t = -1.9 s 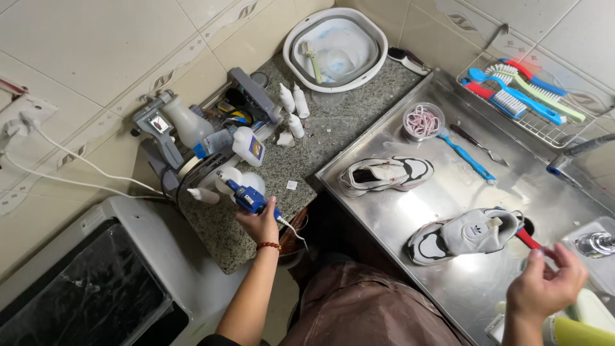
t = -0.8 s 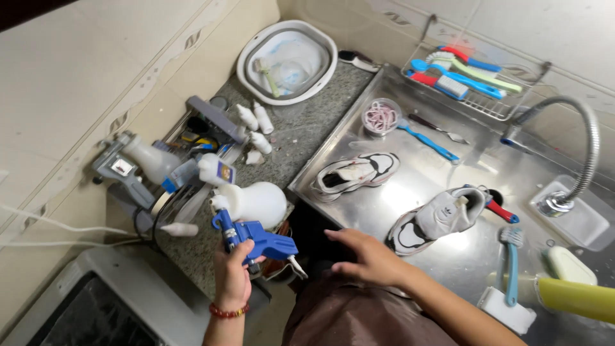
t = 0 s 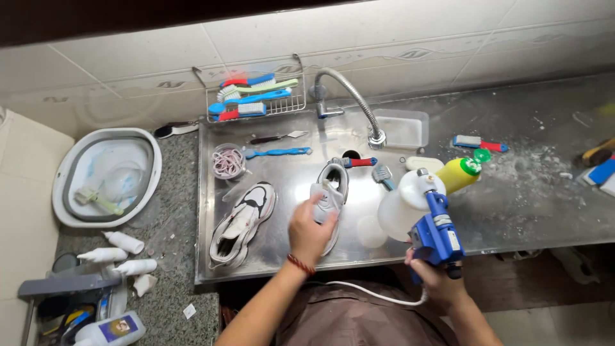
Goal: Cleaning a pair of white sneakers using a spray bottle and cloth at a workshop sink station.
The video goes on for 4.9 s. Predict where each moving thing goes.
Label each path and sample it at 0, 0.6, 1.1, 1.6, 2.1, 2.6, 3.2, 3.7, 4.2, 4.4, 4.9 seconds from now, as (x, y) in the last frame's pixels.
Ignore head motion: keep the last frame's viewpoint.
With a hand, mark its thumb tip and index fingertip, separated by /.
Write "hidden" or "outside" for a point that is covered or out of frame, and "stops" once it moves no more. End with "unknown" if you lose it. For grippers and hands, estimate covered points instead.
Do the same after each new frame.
blue spray gun with white bottle: (426, 224) (399, 247) (376, 240) (379, 244) (408, 256) (396, 254) (395, 255) (395, 254) (399, 253) (396, 251) (389, 251)
left hand: (335, 212)/(321, 196) (323, 189)/(319, 189) (322, 189)/(320, 188) (324, 189)/(319, 187) (324, 188)/(319, 187) (326, 189)/(321, 187) (326, 190)/(322, 188) (327, 192)/(323, 189) (329, 194)/(325, 192) (333, 198)/(329, 195) (331, 199)/(327, 196)
right hand: (413, 259)/(412, 241) (402, 283)/(402, 259) (386, 277)/(381, 251) (387, 277)/(385, 255) (410, 291)/(418, 278) (403, 289)/(405, 268) (403, 289)/(404, 268) (404, 288)/(404, 265) (403, 287)/(406, 265) (403, 287)/(404, 264) (399, 285)/(398, 264)

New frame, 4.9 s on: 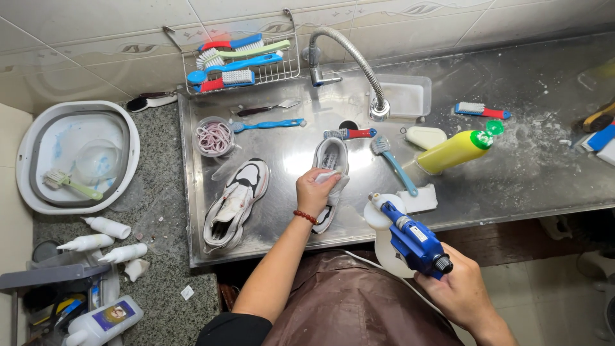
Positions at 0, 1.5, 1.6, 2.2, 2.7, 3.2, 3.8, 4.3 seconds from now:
blue spray gun with white bottle: (406, 238) (402, 239) (401, 239) (412, 233) (413, 228) (416, 223) (409, 231) (381, 218)
white sneaker with black trim: (329, 184) (329, 185) (329, 185) (327, 185) (314, 183) (313, 176) (327, 181) (321, 182)
left hand: (339, 177)/(334, 173) (332, 177)/(334, 174) (332, 178)/(334, 175) (308, 205)/(307, 199) (278, 205)/(272, 195) (282, 188)/(283, 181) (309, 147)/(308, 142) (313, 147)/(312, 146)
right hand: (417, 274)/(417, 253) (413, 273)/(412, 253) (414, 274)/(412, 253) (420, 269)/(423, 252) (421, 264)/(425, 247) (424, 260)/(428, 249) (414, 267)/(420, 249) (388, 256)/(390, 236)

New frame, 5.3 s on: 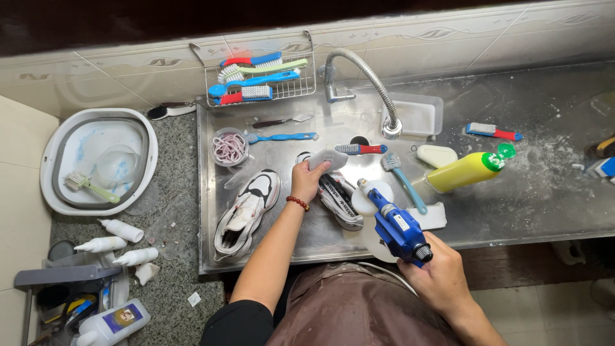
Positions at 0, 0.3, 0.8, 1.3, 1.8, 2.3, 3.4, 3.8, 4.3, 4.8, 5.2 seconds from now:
left hand: (329, 163)/(327, 163) (333, 167)/(330, 159) (342, 175)/(339, 171) (343, 177)/(341, 172) (334, 167)/(335, 162) (336, 167)/(336, 162) (329, 163)/(329, 159) (299, 135)/(300, 140) (300, 145)/(305, 151) stops
right hand: (401, 262)/(403, 245) (406, 267)/(408, 248) (410, 273)/(411, 255) (409, 274)/(413, 257) (409, 271)/(412, 254) (406, 265)/(409, 248) (404, 264)/(407, 244) (407, 269)/(406, 246) (403, 268)/(404, 250) stops

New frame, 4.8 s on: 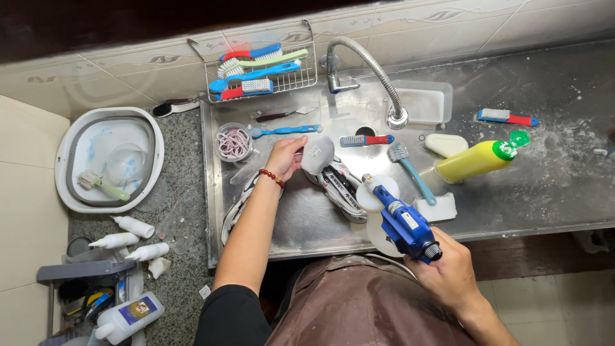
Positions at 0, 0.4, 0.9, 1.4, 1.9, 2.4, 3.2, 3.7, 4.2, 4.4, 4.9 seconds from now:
blue spray gun with white bottle: (399, 223) (397, 226) (399, 228) (433, 234) (396, 240) (394, 240) (399, 240) (393, 244) (396, 240) (394, 242) (403, 239)
left hand: (304, 137)/(310, 143) (306, 137)/(313, 143) (309, 138)/(314, 145) (323, 151)/(327, 154) (327, 160)/(331, 164) (331, 164)/(335, 167) (332, 163)/(336, 168) (328, 150)/(330, 153) (332, 153)/(334, 156) (332, 153)/(334, 157) (285, 150)/(280, 138)
right hand: (407, 257)/(409, 239) (406, 259)/(407, 243) (407, 260)/(408, 243) (424, 271)/(427, 256) (406, 277)/(410, 254) (405, 278)/(410, 256) (410, 276)/(411, 256) (408, 281)/(408, 254) (410, 275)/(410, 253) (410, 277)/(410, 254) (418, 277)/(416, 254)

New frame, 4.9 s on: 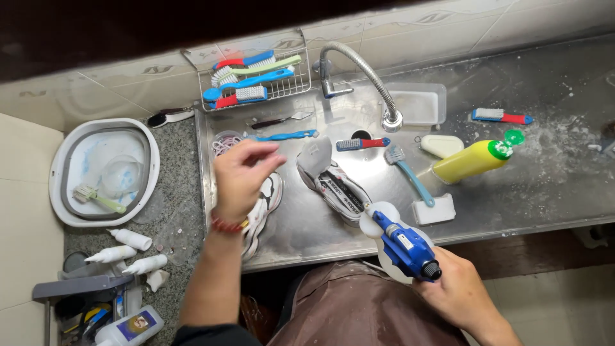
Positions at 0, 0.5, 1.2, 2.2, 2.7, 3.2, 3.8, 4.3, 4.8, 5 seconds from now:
blue spray gun with white bottle: (402, 245) (417, 233) (402, 211) (377, 201) (361, 201) (369, 210) (403, 231) (419, 227) (404, 217) (400, 213)
white sneaker with black trim: (334, 185) (334, 185) (334, 185) (334, 185) (334, 185) (334, 185) (316, 190) (327, 182) stops
left hand: (282, 160)/(276, 148) (188, 246)/(199, 207) (253, 257)/(241, 242) unknown
right hand: (418, 283)/(415, 260) (424, 266)/(428, 249) (418, 243)/(414, 221) (394, 226)/(394, 222) (378, 223)/(379, 220) (383, 236)/(384, 231) (414, 262)/(416, 248) (427, 260)/(431, 242) (421, 248)/(418, 230) (418, 244)/(414, 226)

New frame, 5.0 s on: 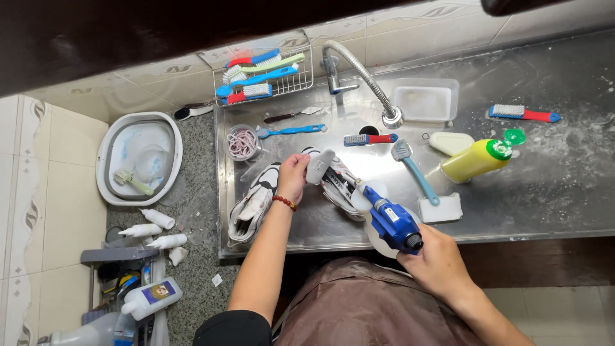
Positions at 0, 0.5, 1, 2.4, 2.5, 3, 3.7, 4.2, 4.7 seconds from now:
blue spray gun with white bottle: (387, 220) (373, 216) (365, 217) (358, 240) stops
right hand: (403, 253)/(401, 234) (384, 251)/(387, 234) (377, 250)/(378, 234) (372, 276)/(375, 256) (373, 276)/(375, 256) (373, 280)/(375, 256) (374, 279)/(376, 254) (376, 280)/(375, 259) (372, 279)/(374, 260)

